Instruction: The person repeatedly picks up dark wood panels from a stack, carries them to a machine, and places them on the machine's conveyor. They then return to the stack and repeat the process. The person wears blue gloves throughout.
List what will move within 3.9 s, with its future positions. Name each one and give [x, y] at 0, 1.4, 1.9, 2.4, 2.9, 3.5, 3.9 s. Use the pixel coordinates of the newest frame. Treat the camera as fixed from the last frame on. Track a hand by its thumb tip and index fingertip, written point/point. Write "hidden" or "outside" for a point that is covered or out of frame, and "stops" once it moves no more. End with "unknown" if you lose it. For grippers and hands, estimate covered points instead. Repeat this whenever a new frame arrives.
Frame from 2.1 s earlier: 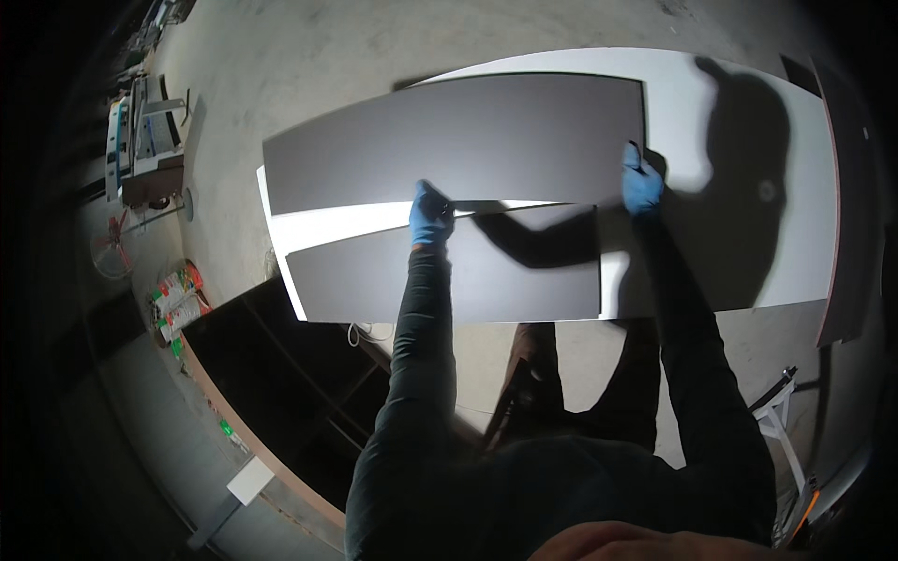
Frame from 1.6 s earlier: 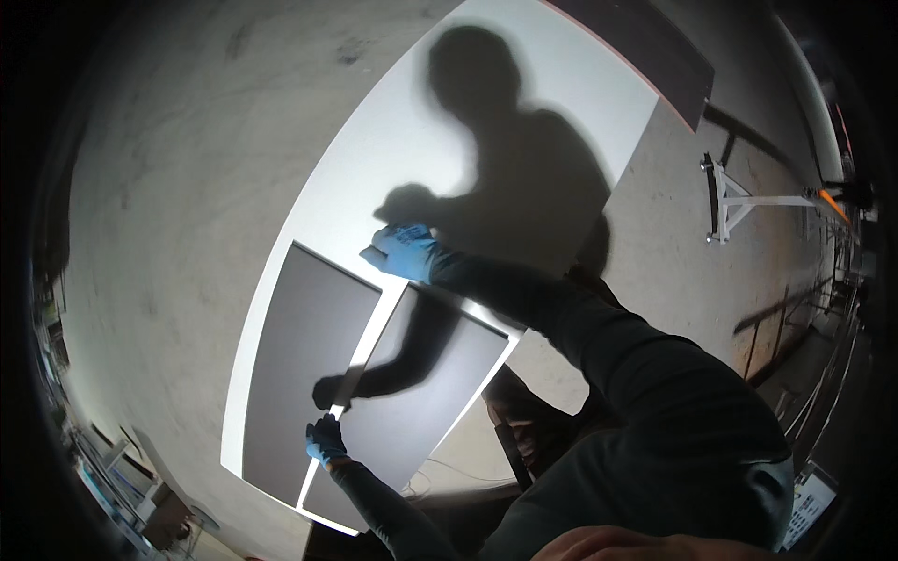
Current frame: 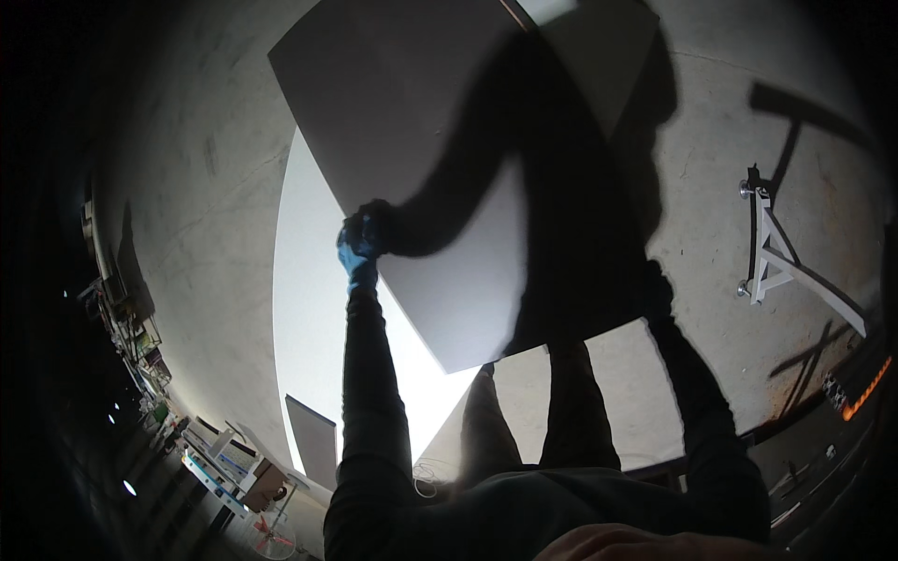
large wide dark panel: [463, 182] [414, 250] [484, 377] hidden hidden hidden hidden
narrow dark board with white label: hidden hidden [810, 489] [810, 489] [810, 489] [770, 493] [755, 505]
left hand: [367, 216]/[370, 219] [427, 310]/[420, 283] [542, 425]/[545, 418] [680, 503]/[686, 493] [763, 527]/[773, 522] [767, 519]/[780, 512] [752, 527]/[760, 518]
right hand: [636, 273]/[642, 273] [538, 403]/[535, 401] [565, 491]/[550, 488] [650, 526]/[642, 520] [712, 545]/[713, 537] stops

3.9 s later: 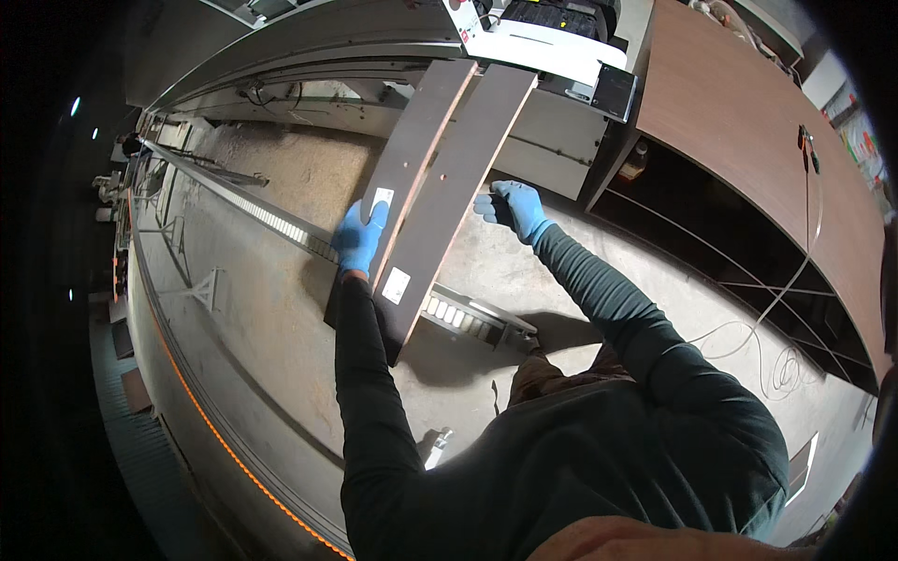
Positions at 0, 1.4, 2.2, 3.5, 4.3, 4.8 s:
narrow dark board with white label: [449, 203] [449, 203] [502, 254] [508, 222] [549, 268] [552, 465]
narrow dark board with white label: [393, 175] [452, 210] [452, 210] [467, 187] [513, 236] [486, 405]
air tool with orange trigger and hose: [807, 146] [675, 190] [456, 268] [772, 73] hidden hidden
left hand: [383, 206]/[366, 203] [631, 183]/[626, 171] [527, 267]/[540, 248] [519, 201]/[513, 185] [594, 241]/[583, 231] [593, 461]/[582, 459]
right hand: [494, 187]/[487, 188] [741, 206]/[732, 186] [494, 249]/[484, 252] [657, 42]/[647, 18] [514, 185]/[522, 174] [474, 362]/[472, 356]

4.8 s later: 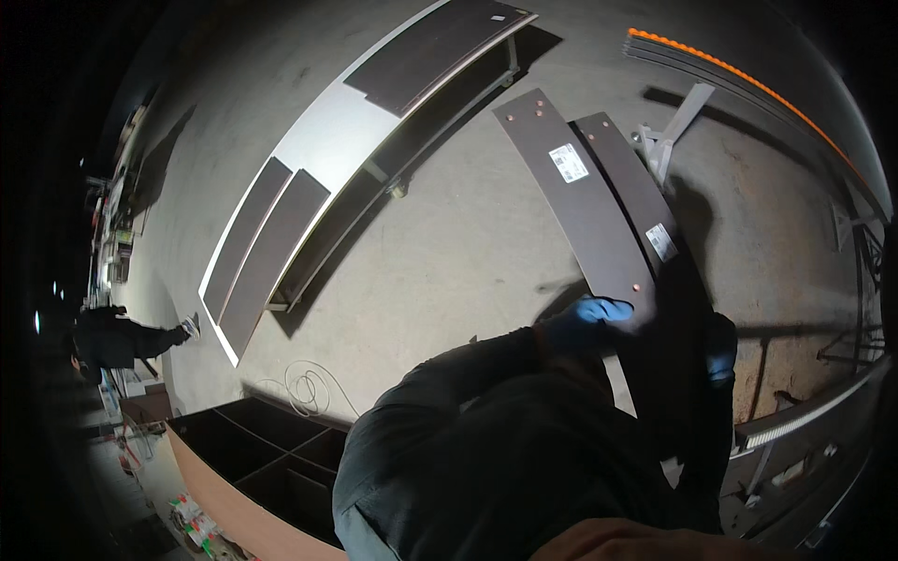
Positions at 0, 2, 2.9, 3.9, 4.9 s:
dark grey rectangular panel: [244, 236] [244, 236] [244, 236] [256, 217] [252, 225]
narrow dark board with white label: [613, 266] [419, 99] [398, 87] [294, 128] [250, 198]
narrow dark board with white label: [671, 273] [410, 39] [416, 44] [420, 25] [420, 25]
left hand: [617, 325]/[629, 321] [420, 90]/[409, 95] [417, 70]/[410, 72] [290, 163]/[273, 177] [291, 168]/[278, 182]
right hand: [707, 320]/[707, 321] [408, 26]/[423, 22] [420, 29]/[422, 27] [309, 107]/[321, 105] [255, 183]/[261, 175]

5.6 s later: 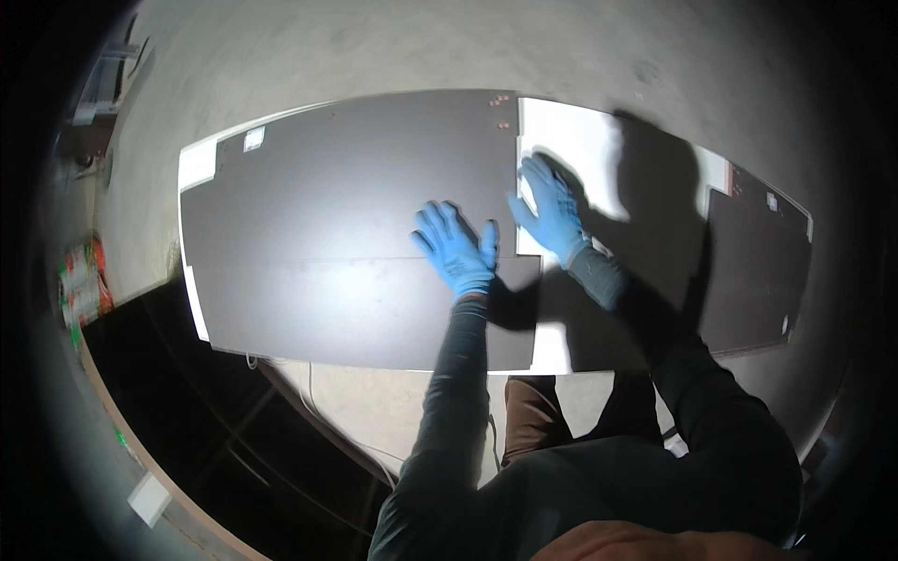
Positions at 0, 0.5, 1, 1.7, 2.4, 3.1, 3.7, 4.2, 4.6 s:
dark grey rectangular panel: [344, 196] [364, 191] stops
dark grey rectangular panel: [351, 311] [362, 323] [371, 315] [423, 299] [420, 360] [419, 413] stops
left hand: [493, 225]/[445, 205] [528, 297]/[483, 259] [512, 314]/[471, 285] [552, 316]/[527, 283] [582, 488]/[584, 490] [554, 521]/[554, 500] [512, 438]/[494, 442] [559, 368]/[543, 364] [579, 348]/[569, 347]
right hand: [513, 202]/[521, 170] [609, 455]/[607, 448] [559, 468]/[559, 467] [530, 465]/[529, 464] [474, 529]/[463, 523] [485, 538]/[475, 538] [549, 487]/[541, 482] [588, 439]/[581, 437] [640, 455]/[630, 451]

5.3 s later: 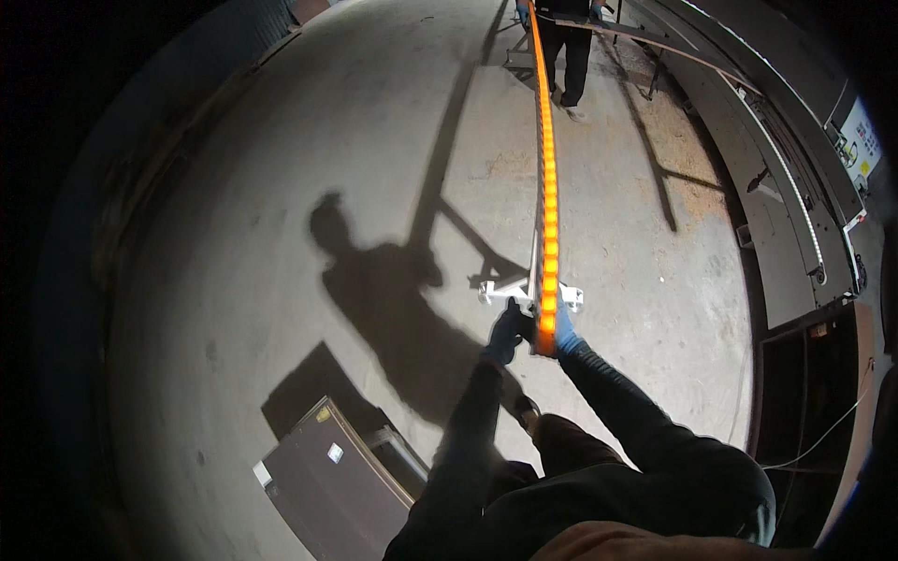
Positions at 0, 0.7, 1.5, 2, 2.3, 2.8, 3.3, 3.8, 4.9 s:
air tool with orange trigger and hose: [862, 338] [862, 338] [862, 338] [862, 338] [862, 338] [862, 338] [862, 338] [855, 345] [778, 247]
wheeled stand with orange roller rail: [547, 154] [497, 161] [487, 173] [488, 128] stops
long dark panel with colorful stickers: [652, 39] [652, 39] [652, 39] [652, 39] [652, 39] [652, 39] [652, 39] [652, 39] [753, 243]
left hand: [511, 303]/[524, 308] [484, 275]/[499, 283] [480, 284]/[486, 287] [636, 289]/[629, 270] [685, 326]/[674, 320] [753, 298]/[745, 300] [773, 288]/[763, 289] [779, 250]/[761, 258] [794, 255]/[793, 250]
right hand: [535, 303]/[521, 301] [462, 315]/[464, 309] [502, 329]/[492, 344] [640, 411]/[626, 422] [681, 387]/[667, 396] [749, 407]/[739, 413] [840, 372]/[836, 375] [871, 336]/[871, 343] [821, 250]/[817, 248]

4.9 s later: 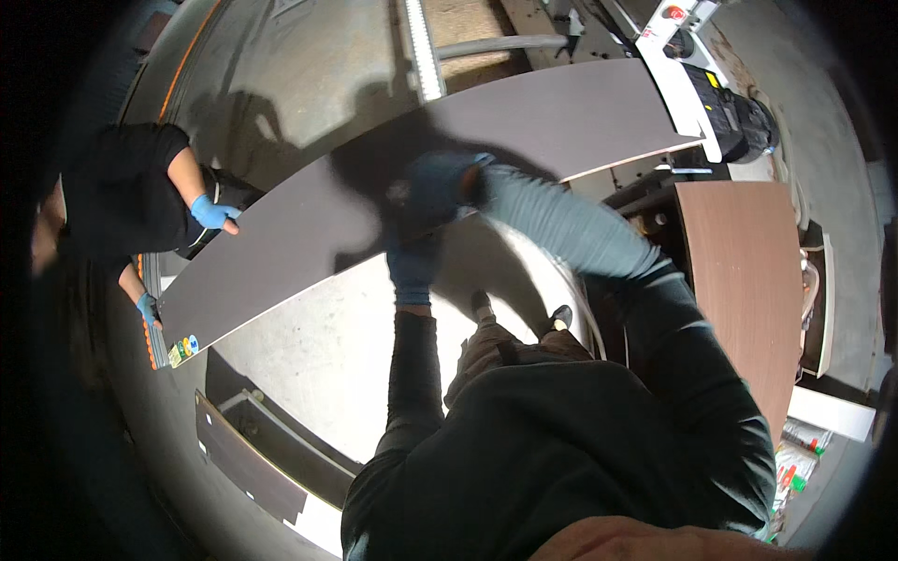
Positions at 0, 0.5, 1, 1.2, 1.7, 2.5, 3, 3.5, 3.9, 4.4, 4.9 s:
air tool with orange trigger and hose: [404, 194] [727, 192] [752, 235] [747, 230] [734, 258] [754, 329] [755, 324] hidden hidden hidden hidden
long dark panel with colorful stickers: [407, 175] [398, 192] [397, 170] [397, 170] [509, 220] [613, 180] [628, 186] [614, 184] [619, 169] [626, 163] [629, 169]
left hand: [392, 225]/[409, 205] [460, 224]/[463, 207] [511, 207]/[516, 193] [533, 249]/[533, 230] [555, 326]/[559, 324] [542, 253]/[550, 238] [547, 284]/[557, 267] [593, 259]/[597, 247] [586, 256]/[587, 245] [602, 255]/[596, 243] [592, 260]/[593, 249]
right hand: [419, 222]/[426, 208] [712, 195]/[716, 201] [749, 232]/[753, 239] [745, 232]/[750, 237] [728, 268]/[733, 269] [748, 329]/[754, 334] [755, 319]/[765, 331] [736, 235]/[753, 219] [689, 201]/[698, 173] stops

